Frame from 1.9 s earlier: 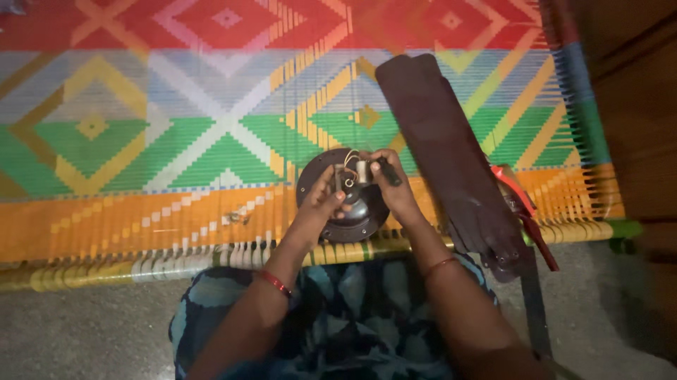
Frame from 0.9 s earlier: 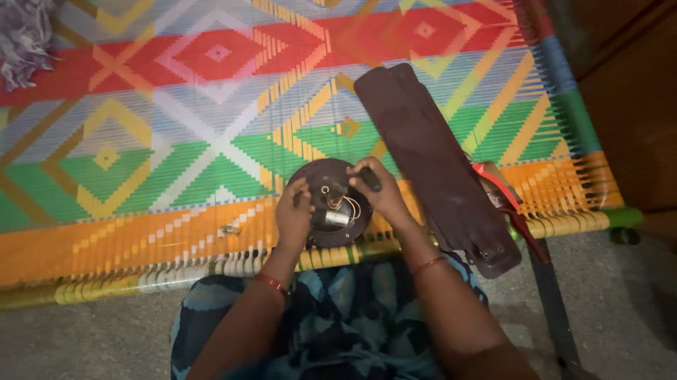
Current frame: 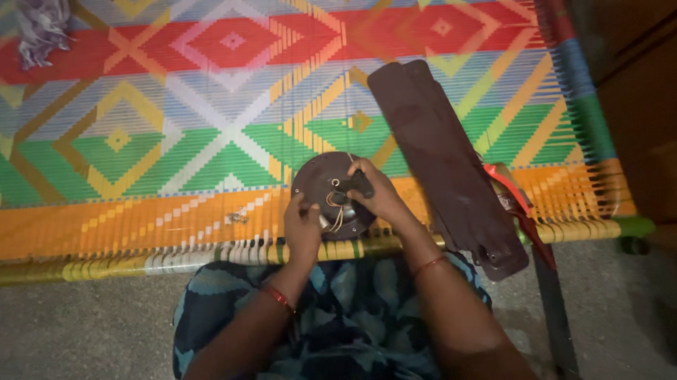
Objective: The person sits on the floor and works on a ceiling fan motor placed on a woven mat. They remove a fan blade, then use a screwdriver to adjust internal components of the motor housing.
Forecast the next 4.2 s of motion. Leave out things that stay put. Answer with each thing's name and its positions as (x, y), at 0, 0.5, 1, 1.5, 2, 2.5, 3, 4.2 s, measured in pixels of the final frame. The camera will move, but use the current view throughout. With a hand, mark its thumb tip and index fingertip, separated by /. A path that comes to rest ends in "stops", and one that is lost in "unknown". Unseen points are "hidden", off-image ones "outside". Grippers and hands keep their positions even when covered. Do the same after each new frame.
black-handled screwdriver: (361, 182) (364, 189) (373, 190) (378, 195) (381, 184) (386, 192) (349, 209) (368, 196)
silver capacitor with wires: (322, 221) (299, 194) (303, 191) (304, 188) (314, 177) (305, 174) (303, 174) (313, 168)
left hand: (316, 206)/(303, 194) (315, 209)/(315, 210) (323, 209)/(319, 205) (325, 209)/(321, 203) (326, 202)/(325, 195) (326, 203)/(319, 190) (325, 205)/(331, 194) (340, 195)/(340, 190)
right hand: (350, 195)/(353, 173) (348, 205)/(355, 191) (355, 201)/(362, 181) (360, 204)/(367, 191) (364, 184)/(370, 174) (367, 182)/(375, 181) (344, 210)/(345, 195) (351, 199)/(357, 180)

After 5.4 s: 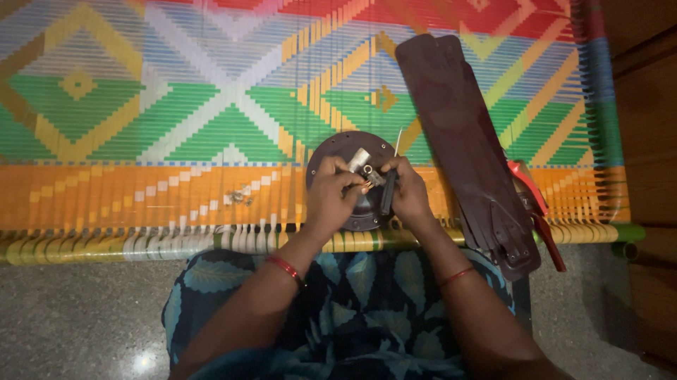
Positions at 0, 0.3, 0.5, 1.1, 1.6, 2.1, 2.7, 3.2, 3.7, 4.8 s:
black-handled screwdriver: (389, 185) (389, 185) (390, 184) (391, 186) (441, 161) (412, 154) (429, 151) (428, 203) (421, 209) (411, 214)
right hand: (388, 177)/(386, 167) (388, 179)/(386, 169) (387, 179)/(388, 169) (385, 179)/(387, 171) (427, 162)/(425, 151) (401, 166)/(392, 170) (417, 160)/(409, 152) (410, 205)/(424, 194) (410, 209)/(417, 200) (400, 211)/(409, 205)

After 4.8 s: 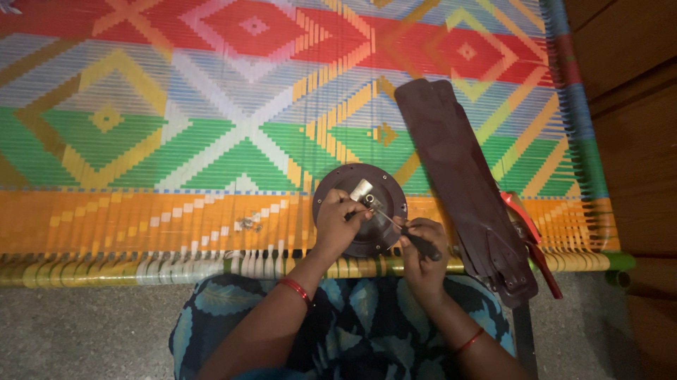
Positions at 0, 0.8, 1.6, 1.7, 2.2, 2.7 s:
black-handled screwdriver: (413, 240) (406, 237) (397, 223) (397, 224) (395, 223) (397, 228)
right hand: (402, 237)/(411, 231) (395, 234)/(422, 216) (397, 228)/(402, 209) (398, 228)/(400, 208) (404, 234)/(394, 212) (394, 230)/(403, 225)

